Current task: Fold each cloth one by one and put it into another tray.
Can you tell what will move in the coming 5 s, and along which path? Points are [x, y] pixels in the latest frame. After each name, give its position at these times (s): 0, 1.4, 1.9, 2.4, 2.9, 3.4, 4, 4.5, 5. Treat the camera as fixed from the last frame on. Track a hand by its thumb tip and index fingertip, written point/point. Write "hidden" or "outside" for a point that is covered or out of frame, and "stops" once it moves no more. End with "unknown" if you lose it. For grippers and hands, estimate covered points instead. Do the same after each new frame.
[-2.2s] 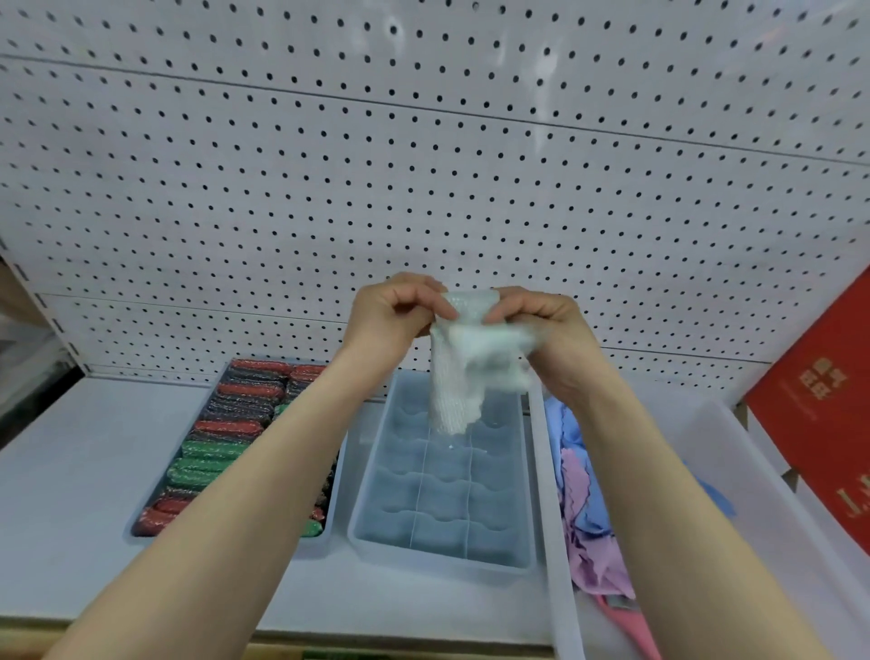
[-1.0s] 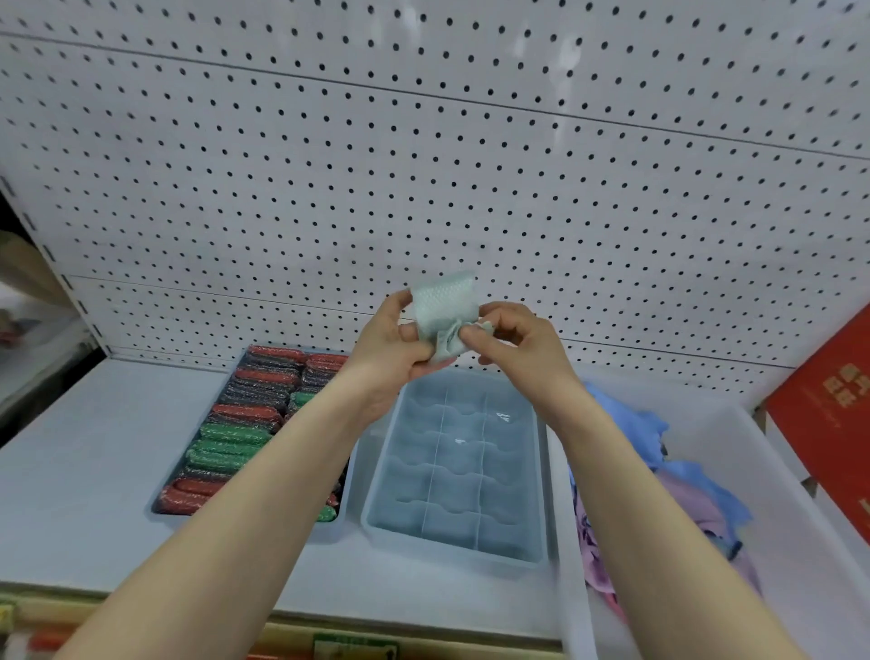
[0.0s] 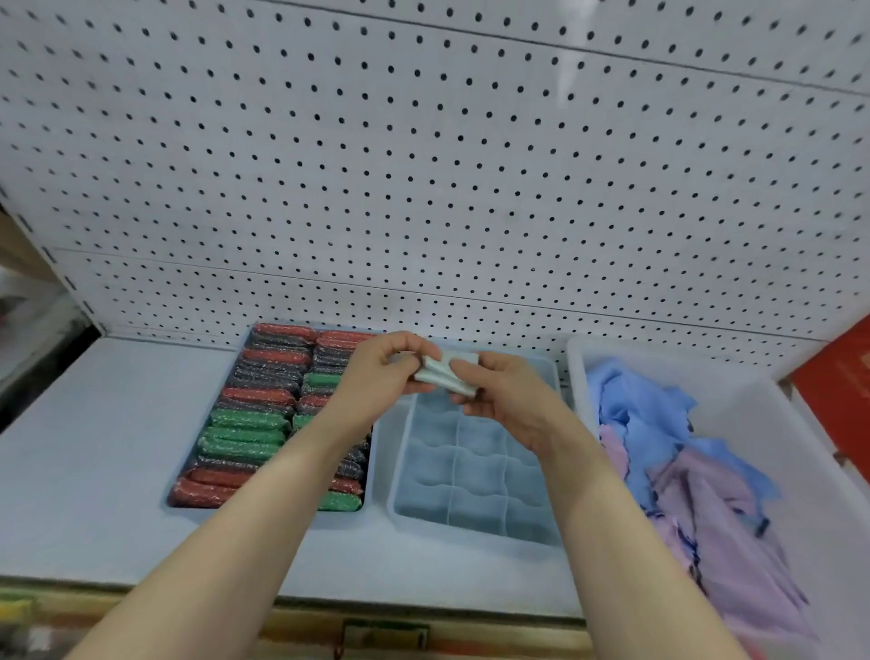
pale green cloth: [443, 374] [404, 353] [410, 364] [422, 372] stops
blue cloth: [642, 408] [642, 408] [642, 408] [617, 391] [638, 357] [558, 317] [445, 360] [480, 364] [479, 359]
left hand: [415, 361]/[440, 358] [391, 393]/[395, 361] [389, 394]/[396, 365] [475, 390]/[479, 364] [668, 340]/[648, 266] [639, 215]/[587, 249] [503, 265]/[486, 281] [448, 343]/[410, 342] [406, 275]/[417, 276]
right hand: [453, 363]/[448, 370] [421, 364]/[419, 366] [415, 357]/[420, 365] [626, 398]/[638, 389] [670, 298]/[656, 314] [592, 266]/[594, 265] [543, 239]/[531, 242] [578, 240]/[561, 240] [549, 337]/[546, 342]

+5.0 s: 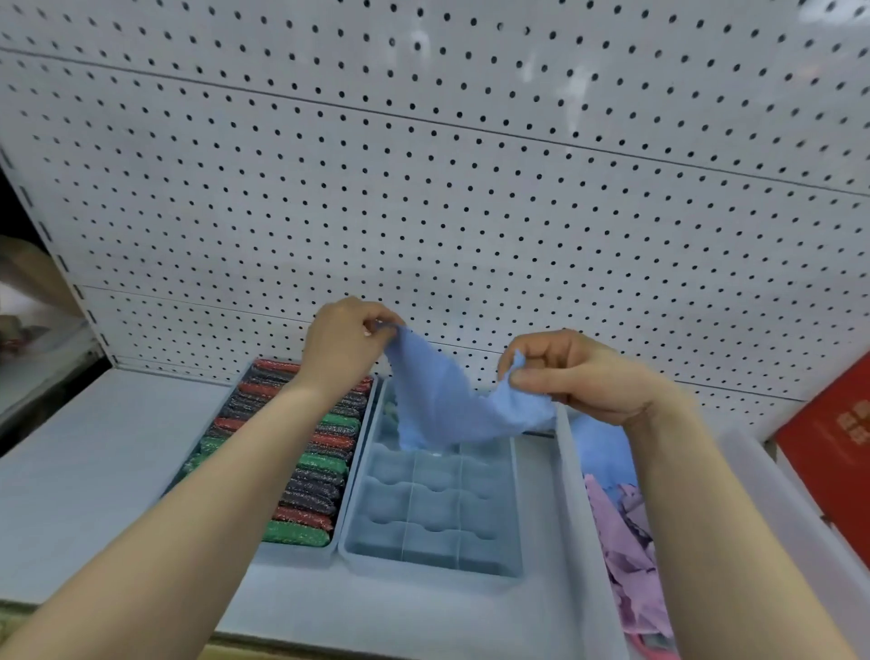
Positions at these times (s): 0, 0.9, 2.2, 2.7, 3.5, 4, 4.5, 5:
blue cloth: [455, 401] [450, 391] [456, 399] [462, 379] [476, 406] [471, 390] [441, 360] [452, 399]
left hand: [391, 321]/[402, 322] [448, 294]/[463, 315] [452, 323]/[449, 355] [448, 326]/[469, 308] [454, 380]/[459, 362] [436, 344]/[465, 343] [437, 359]/[437, 359] [436, 373]/[438, 365]
right hand: [510, 381]/[508, 386] [462, 337]/[461, 324] [494, 324]/[498, 337] [527, 285]/[510, 297] [483, 382]/[471, 369] [486, 363]/[470, 363] [470, 387]/[465, 329] [462, 362]/[455, 377]

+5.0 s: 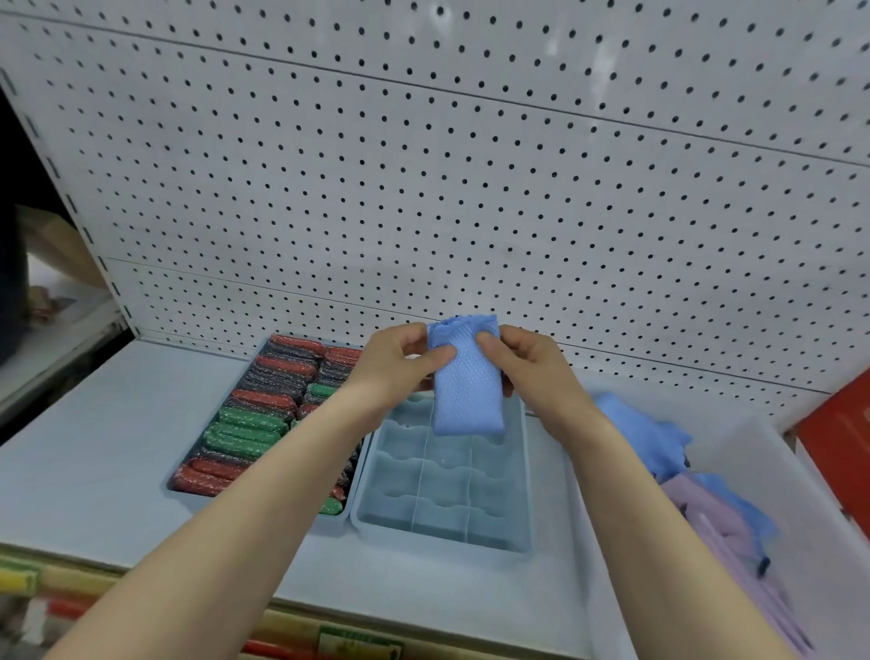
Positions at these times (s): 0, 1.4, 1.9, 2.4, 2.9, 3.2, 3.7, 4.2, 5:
blue cloth: [466, 376] [437, 405] [454, 392] [443, 398] [456, 396] [461, 395] [472, 392] hidden hidden
blue cloth: [646, 435] [646, 435] [646, 435] [646, 435] [646, 435] [607, 421] [560, 372] [472, 378] [421, 399]
left hand: [450, 349]/[453, 342] [424, 400]/[431, 375] [411, 390]/[430, 380] [407, 399]/[428, 383] [446, 385]/[453, 372] [494, 385]/[503, 368] [516, 328]/[519, 321] [457, 309]/[436, 326] [477, 310]/[435, 334]
right hand: [477, 339]/[470, 353] [450, 403]/[438, 406] [468, 392]/[463, 390] [456, 397]/[451, 399] [619, 400]/[610, 387] [612, 382]/[630, 403] [571, 326]/[564, 355] [495, 341]/[495, 329] [453, 375]/[453, 332]

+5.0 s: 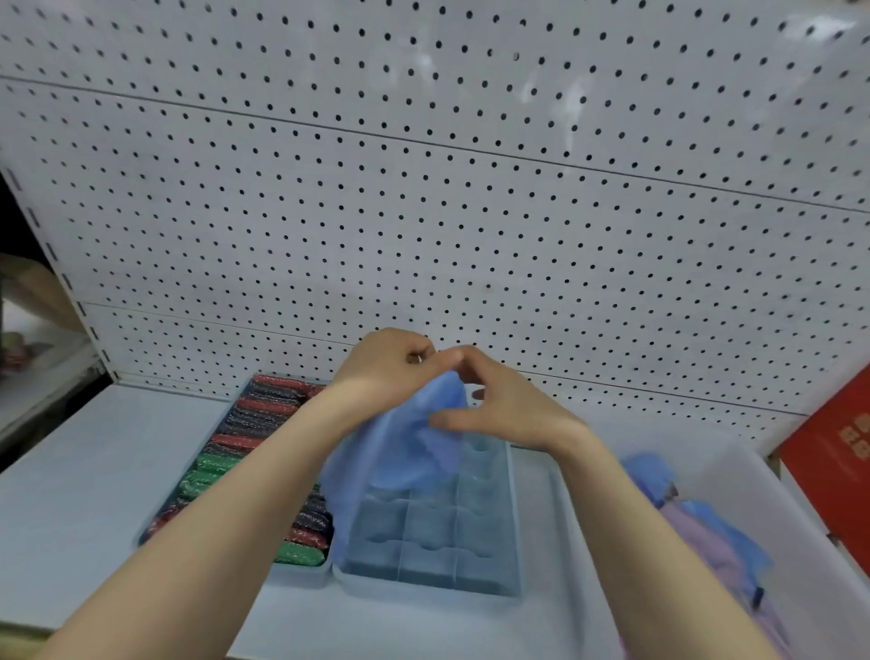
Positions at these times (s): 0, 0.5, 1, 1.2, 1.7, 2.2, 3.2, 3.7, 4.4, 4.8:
blue cloth: [401, 442] [445, 438] [445, 383] [481, 388] [425, 439] [472, 407] [466, 436] [419, 413] [432, 404] [443, 387]
left hand: [456, 349]/[414, 375] [470, 399]/[460, 347] [385, 312]/[389, 324] [417, 330]/[415, 326] [458, 344]/[462, 338] [369, 366]/[374, 370] [446, 388]/[446, 357] [426, 345]/[425, 338] [421, 345]/[424, 340] [411, 316]/[418, 311]
right hand: [433, 416]/[433, 372] [464, 350]/[465, 346] [518, 338]/[521, 352] [517, 318]/[517, 332] [441, 369]/[446, 368] [514, 340]/[498, 357] [479, 350]/[492, 347] [471, 376]/[489, 366] [477, 363]/[489, 362] [488, 346]/[504, 352]

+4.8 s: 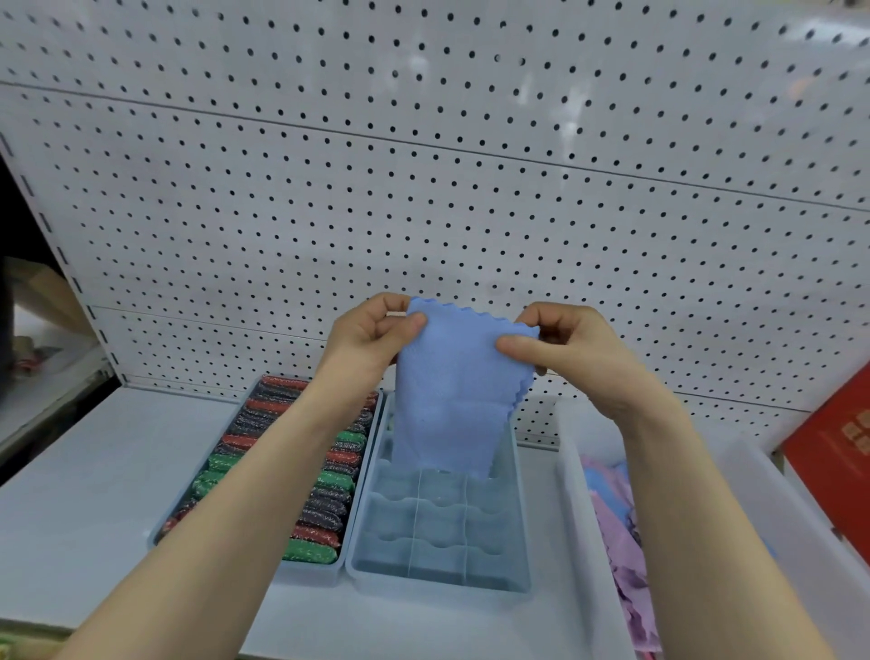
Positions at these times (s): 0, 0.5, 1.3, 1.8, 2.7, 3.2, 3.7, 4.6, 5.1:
blue cloth: [455, 385] [449, 375] [477, 415] [472, 405] [456, 428] [452, 463] [454, 469] [488, 456] [474, 427]
left hand: [423, 316]/[429, 311] [459, 320]/[473, 314] [459, 384]/[464, 388] [434, 382]/[457, 375] [416, 401]/[428, 415] [442, 443]/[446, 427] [441, 455]/[443, 440] [458, 458]/[460, 437] [427, 448]/[443, 422]
right hand: [499, 344]/[514, 350] [473, 315]/[468, 336] [475, 383]/[467, 380] [503, 381]/[481, 368] [469, 422]/[472, 423] [471, 445]/[460, 426] [487, 447]/[461, 422] [494, 467]/[498, 467] [502, 443]/[487, 427]

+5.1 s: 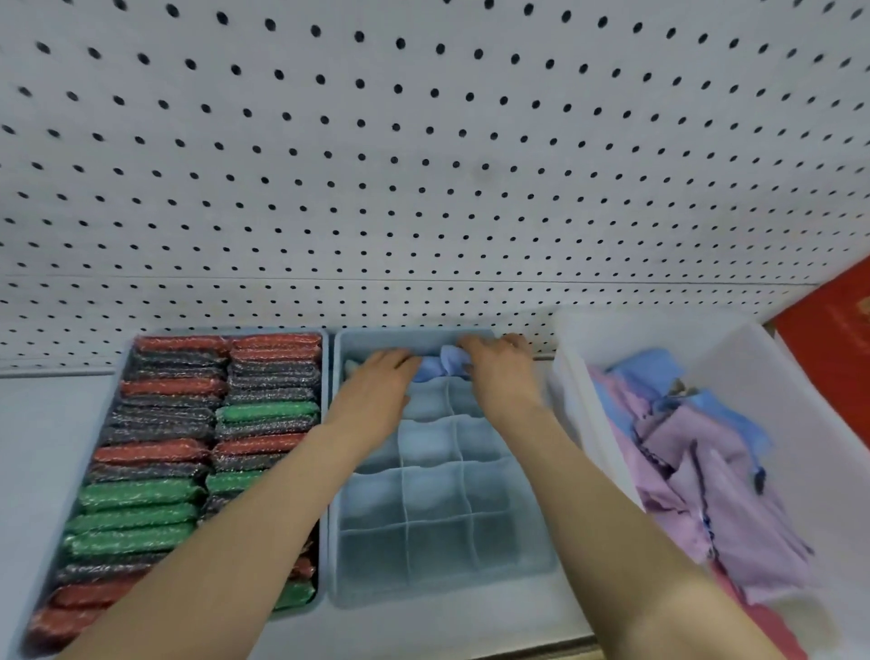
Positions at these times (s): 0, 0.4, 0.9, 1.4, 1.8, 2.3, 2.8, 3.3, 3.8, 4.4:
blue cloth: [455, 359] [447, 363] [469, 375] [469, 375] [469, 375] [469, 375] [469, 375] [469, 375] [469, 375] hidden
pink cloth: [659, 497] [659, 497] [659, 497] [647, 498] [723, 377] [596, 431] [516, 445] [507, 422] [456, 419] [515, 415]
left hand: [400, 393]/[415, 356] [390, 391]/[418, 352] [390, 395]/[413, 360] [521, 394]/[531, 369] [731, 394]/[711, 364] [501, 319]/[506, 323] [423, 349]/[415, 359] [326, 346]/[320, 326] [467, 248]/[486, 256] [498, 326]/[476, 257]
right hand: [490, 371]/[469, 352] [479, 380]/[459, 356] [481, 363]/[461, 348] [617, 425]/[645, 439] [760, 316]/[739, 344] [792, 230]/[799, 248] [665, 256]/[650, 294] [647, 264]/[629, 294] [485, 247]/[460, 306] [505, 283]/[485, 282]

